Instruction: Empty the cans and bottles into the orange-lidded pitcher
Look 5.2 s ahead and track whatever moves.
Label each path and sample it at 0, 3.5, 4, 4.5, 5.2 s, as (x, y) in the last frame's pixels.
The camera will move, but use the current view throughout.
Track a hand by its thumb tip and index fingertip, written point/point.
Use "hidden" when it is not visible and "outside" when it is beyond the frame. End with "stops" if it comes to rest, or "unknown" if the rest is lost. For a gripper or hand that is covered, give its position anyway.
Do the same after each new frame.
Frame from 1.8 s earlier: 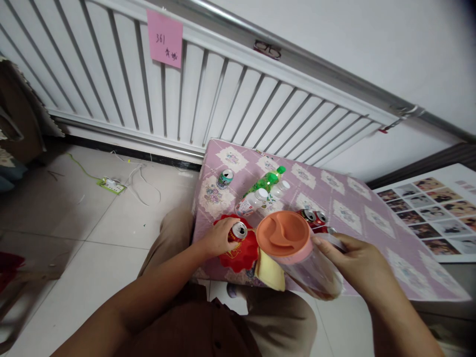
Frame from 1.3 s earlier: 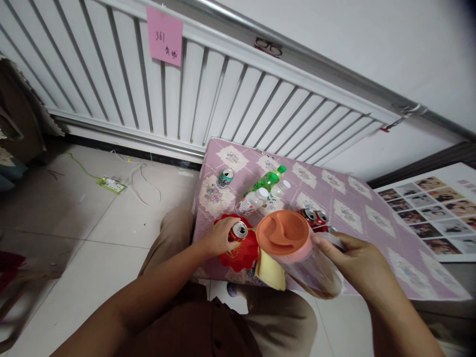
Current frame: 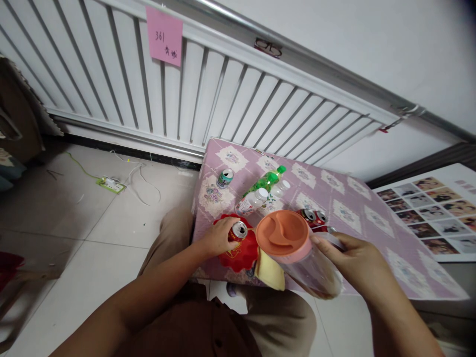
clear pitcher with orange lid: (297, 253) hidden (308, 224) (286, 213) (281, 212)

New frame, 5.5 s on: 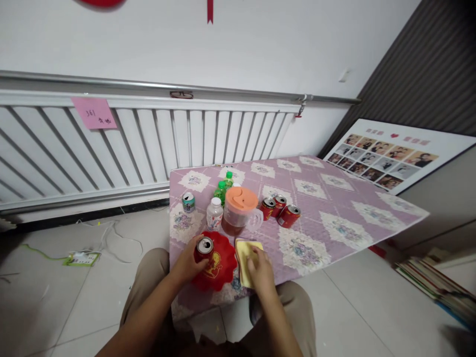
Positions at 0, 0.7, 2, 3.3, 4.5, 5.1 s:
yellow cloth: (248, 262) (249, 256) (215, 259) (224, 257) (217, 259) (219, 257)
right hand: (249, 256)/(249, 249) (247, 259)/(245, 247) (214, 275)/(205, 253) (225, 268)/(217, 248) (216, 268)/(209, 248) (218, 267)/(211, 248)

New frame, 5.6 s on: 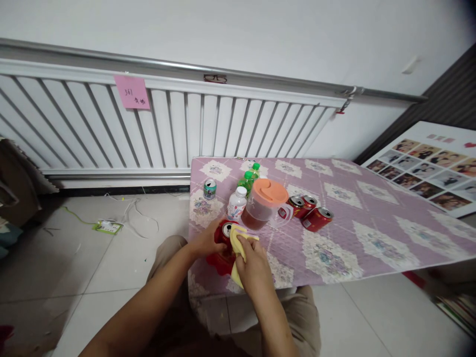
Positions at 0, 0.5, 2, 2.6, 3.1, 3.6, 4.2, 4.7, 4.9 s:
yellow cloth: (240, 247) (238, 247) (249, 229) (243, 244) (246, 248) (242, 247) (241, 248) (238, 253) (237, 253)
right hand: (243, 256)/(236, 236) (240, 259)/(233, 237) (252, 240)/(244, 223) (243, 255)/(235, 236) (251, 262)/(241, 239) (246, 258)/(239, 237) (245, 260)/(237, 238) (241, 265)/(232, 242) (239, 266)/(230, 243)

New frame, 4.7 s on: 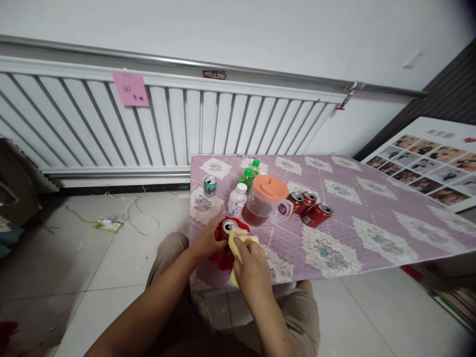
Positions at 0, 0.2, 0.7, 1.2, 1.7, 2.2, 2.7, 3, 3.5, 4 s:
red drink can: (226, 232) (227, 232) (228, 232) (229, 234) (230, 235) (236, 233) (262, 236) (306, 239) (309, 228) (311, 220)
yellow cloth: (239, 249) (237, 249) (269, 248) (275, 259) (278, 264) stops
left hand: (228, 242)/(227, 218) (229, 241)/(228, 220) (227, 245)/(228, 219) (232, 247)/(227, 218) (226, 243)/(220, 220) (203, 231)/(201, 224) (206, 230)/(205, 223) (207, 232)/(206, 225) stops
right hand: (242, 260)/(233, 238) (240, 261)/(231, 238) (271, 256)/(267, 238) (261, 260)/(263, 244) (240, 245)/(248, 224) (231, 235)/(239, 218) (256, 241)/(265, 225) (302, 238)/(313, 226) unknown

